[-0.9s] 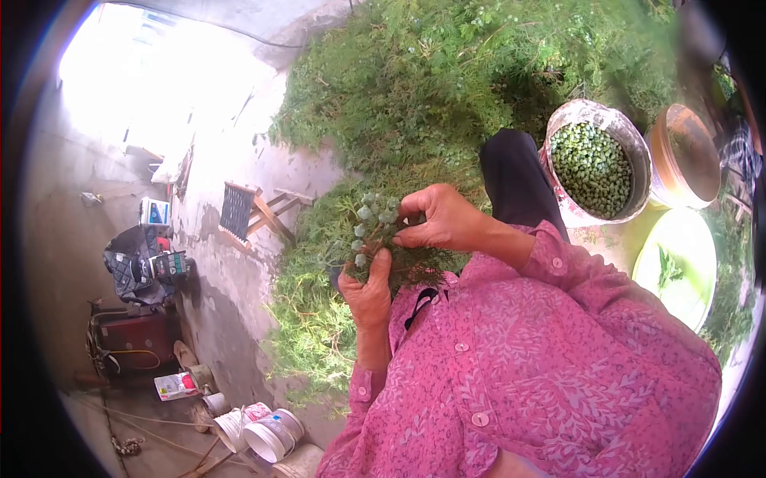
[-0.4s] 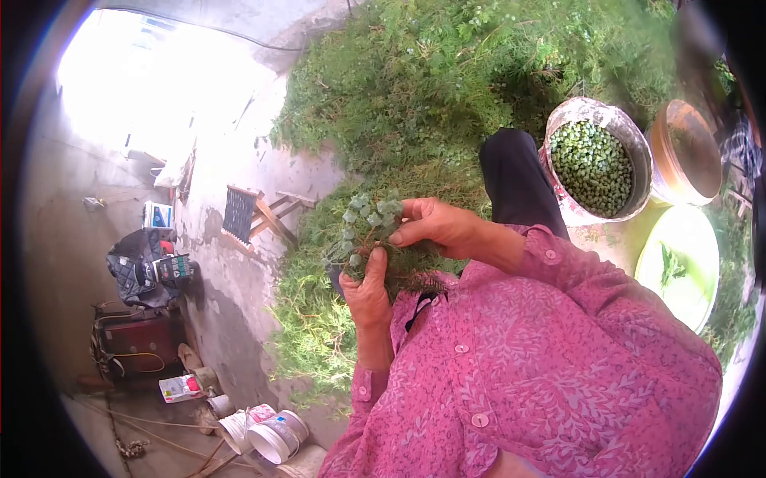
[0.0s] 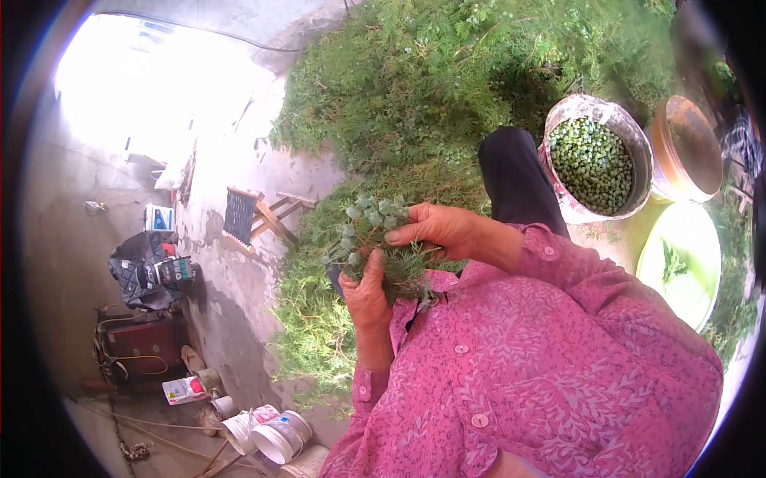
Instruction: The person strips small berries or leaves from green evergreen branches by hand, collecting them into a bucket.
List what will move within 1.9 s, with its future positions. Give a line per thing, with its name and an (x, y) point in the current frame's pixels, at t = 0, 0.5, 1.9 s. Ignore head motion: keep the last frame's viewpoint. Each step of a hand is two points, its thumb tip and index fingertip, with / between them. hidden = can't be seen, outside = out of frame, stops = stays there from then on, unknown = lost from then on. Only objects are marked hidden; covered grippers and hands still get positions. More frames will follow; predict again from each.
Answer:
small green berry: (390, 222) (414, 196) hidden
left hand: (378, 253)/(370, 238) (365, 262)/(358, 248) (376, 250)/(366, 244)
right hand: (386, 233)/(377, 230) (427, 212)/(407, 198) (586, 139)/(588, 121)

